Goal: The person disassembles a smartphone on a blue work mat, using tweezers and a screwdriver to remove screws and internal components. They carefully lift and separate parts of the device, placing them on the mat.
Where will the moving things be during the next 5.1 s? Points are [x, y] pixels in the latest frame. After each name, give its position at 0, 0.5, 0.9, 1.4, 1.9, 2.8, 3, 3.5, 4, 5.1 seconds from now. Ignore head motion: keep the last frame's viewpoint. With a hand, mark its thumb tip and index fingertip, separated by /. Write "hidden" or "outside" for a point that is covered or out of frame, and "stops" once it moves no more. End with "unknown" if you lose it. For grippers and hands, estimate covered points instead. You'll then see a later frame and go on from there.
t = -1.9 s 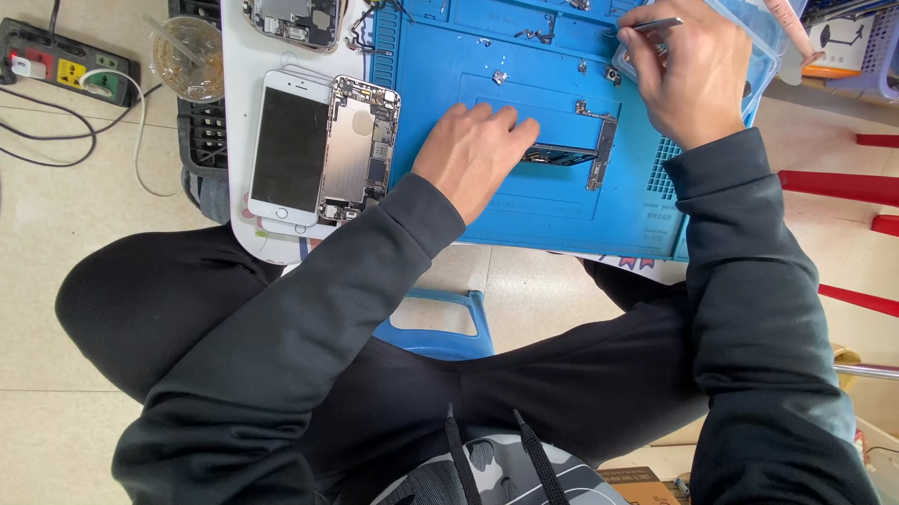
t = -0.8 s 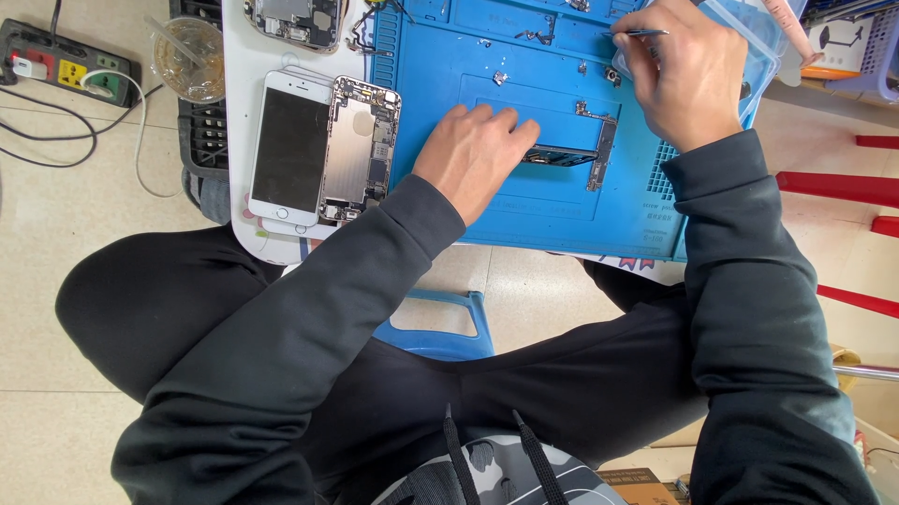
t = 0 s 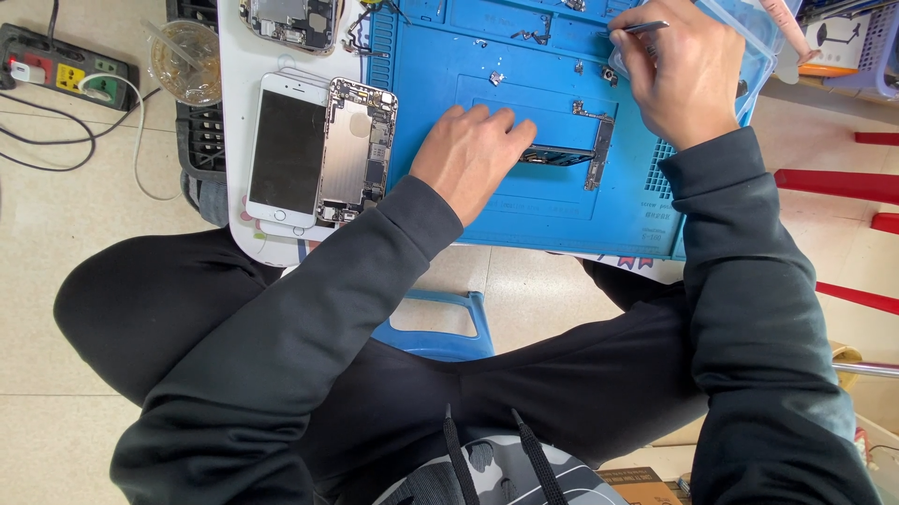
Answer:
curved metal tweezers: [639, 28] [638, 27] [640, 28] [714, 142] [586, 202] [579, 194] [578, 193] [576, 193] [574, 195] [575, 203]
left hand: [478, 147]/[511, 143] [476, 149]/[512, 142] [475, 147]/[510, 143] [486, 140]/[512, 140] [504, 151]/[520, 136] [505, 144]/[512, 145] stops
right hand: [620, 25]/[621, 24] [620, 23]/[618, 22] [622, 24]/[620, 23] [679, 117]/[666, 114] [570, 193]/[564, 184] [559, 184]/[554, 174] [560, 183]/[554, 174] [558, 182]/[553, 174] [554, 183]/[548, 174] [555, 192]/[548, 187]

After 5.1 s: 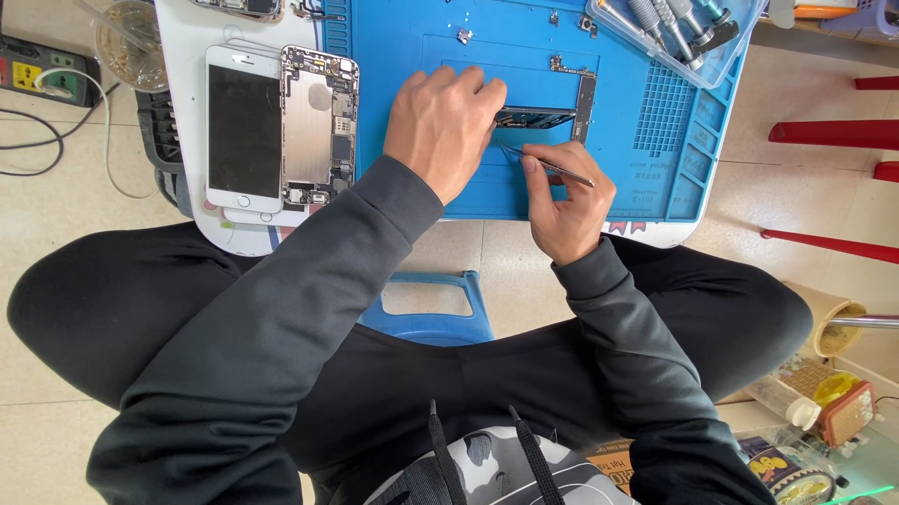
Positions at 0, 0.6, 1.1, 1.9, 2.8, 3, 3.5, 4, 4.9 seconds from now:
curved metal tweezers: [552, 167] [549, 169] [550, 169] [547, 173] [646, 125] [624, 116] [606, 108] [610, 110] [577, 160]
left hand: [480, 109]/[483, 109] [479, 108]/[482, 110] [478, 106]/[481, 110] [476, 106]/[479, 112] [535, 130]/[535, 81] [510, 98]/[527, 94] [512, 104]/[525, 87] [515, 110]/[526, 104] [517, 106]/[527, 98]
right hand: [530, 156]/[523, 151] [528, 159]/[521, 152] [529, 159]/[521, 154] [526, 166]/[520, 159] [629, 113]/[604, 118] [599, 107]/[580, 110] [581, 102]/[564, 106] [583, 101]/[566, 104] [564, 146]/[542, 141]

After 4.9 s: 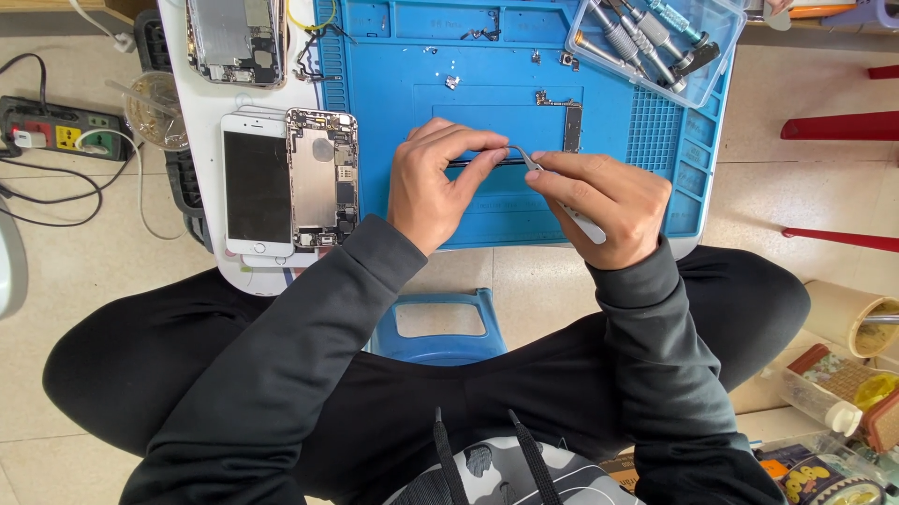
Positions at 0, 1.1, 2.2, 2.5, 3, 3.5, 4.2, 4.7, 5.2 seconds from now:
curved metal tweezers: [559, 196] [545, 192] [540, 188] [541, 189] [542, 189] [565, 214] [507, 224] stops
gray precision screwdriver: [653, 29] [653, 29] [653, 29] [653, 29] [653, 29] [653, 29] [653, 29] [653, 29] [716, 45]
left hand: [500, 148]/[508, 141] [474, 163]/[480, 152] [476, 157]/[481, 148] [475, 157]/[480, 150] [475, 157]/[478, 150] [473, 152]/[482, 150] [477, 156]/[478, 148] stops
right hand: [547, 182]/[523, 182] [525, 179]/[521, 175] [517, 178]/[515, 173] [518, 177]/[513, 174] [519, 178]/[517, 175] [532, 207]/[539, 209] [667, 72]/[667, 85] [669, 43]/[690, 41] [699, 47]/[705, 34]

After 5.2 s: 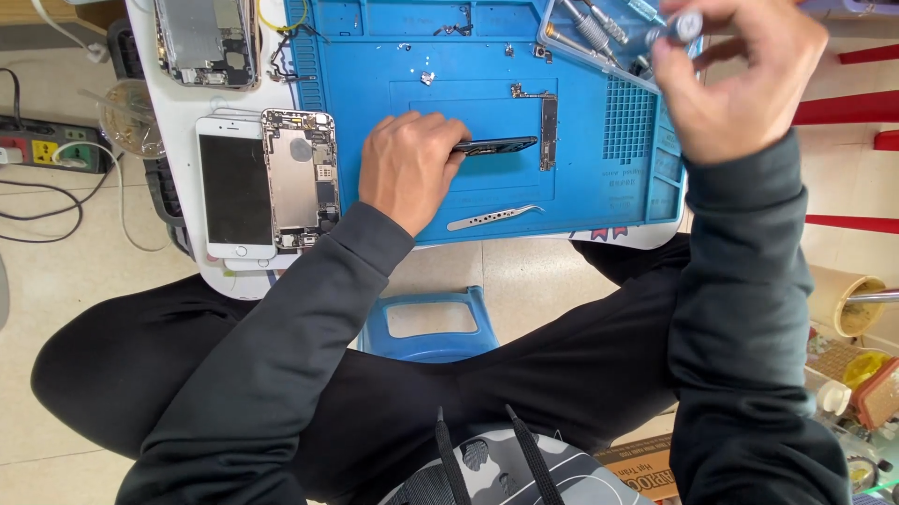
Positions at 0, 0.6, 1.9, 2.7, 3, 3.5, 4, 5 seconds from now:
black smartphone body: [483, 146] [480, 147] [469, 138] stops
gray precision screwdriver: [680, 31] [491, 182] [485, 135] [483, 136] [481, 136] [481, 138] [481, 138] [474, 138]
right hand: [664, 34]/[668, 21] [489, 191]/[487, 154] [494, 127]/[497, 111] [492, 126]/[495, 110] [490, 129]/[494, 111] [491, 128]/[493, 113] [489, 131]/[493, 116] [474, 123]/[481, 120]

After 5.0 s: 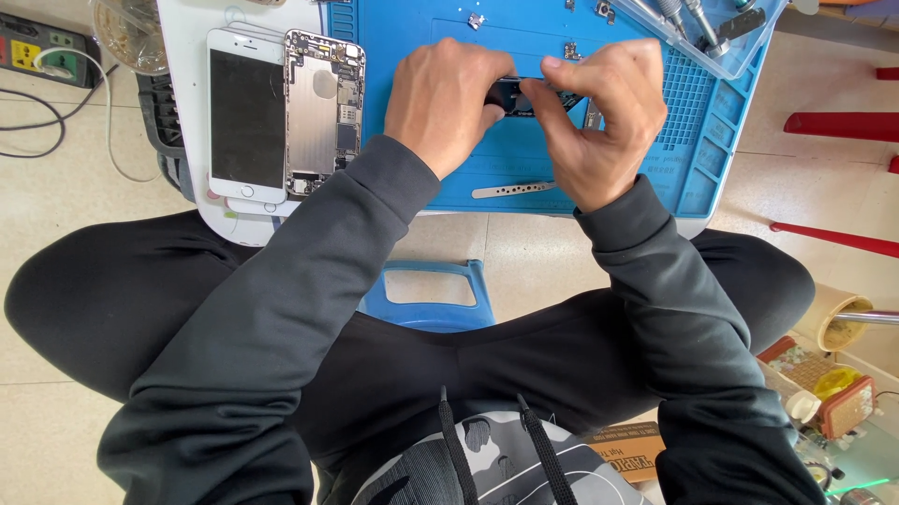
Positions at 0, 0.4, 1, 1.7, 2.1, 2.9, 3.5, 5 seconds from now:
black smartphone body: [508, 97] [510, 96] [510, 99] [508, 100] [510, 100] [506, 101] [502, 100] [527, 103]
gray precision screwdriver: [528, 95] [531, 96] [527, 99] [529, 98] [558, 100] [545, 111] [542, 102] hidden
left hand: [503, 103]/[502, 83] [502, 105]/[508, 76] [500, 110]/[498, 92] [482, 96]/[504, 84] [480, 89]/[509, 75] [492, 83]/[493, 96] [481, 84]/[489, 100] [531, 128]/[517, 83]
right hand: [533, 77]/[546, 73] [540, 70]/[556, 69] [536, 83]/[542, 67] [532, 88]/[550, 67] [537, 97]/[546, 77] [523, 104]/[531, 105] [515, 94]/[534, 101] outside

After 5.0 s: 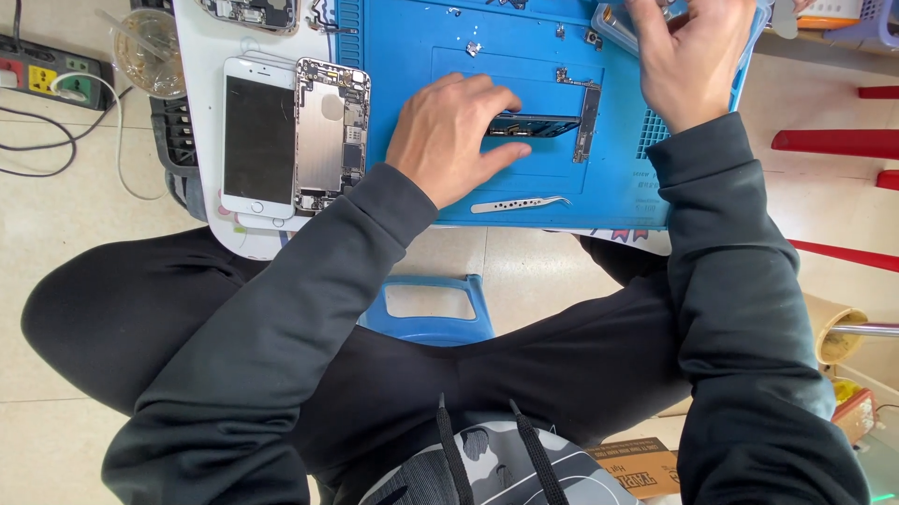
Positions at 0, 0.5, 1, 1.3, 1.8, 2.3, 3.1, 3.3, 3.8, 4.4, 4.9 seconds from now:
left hand: [527, 148]/[512, 106] [525, 94]/[530, 88] [524, 100]/[529, 102] stops
right hand: outside outside outside outside outside outside/[606, 2] outside outside outside outside outside

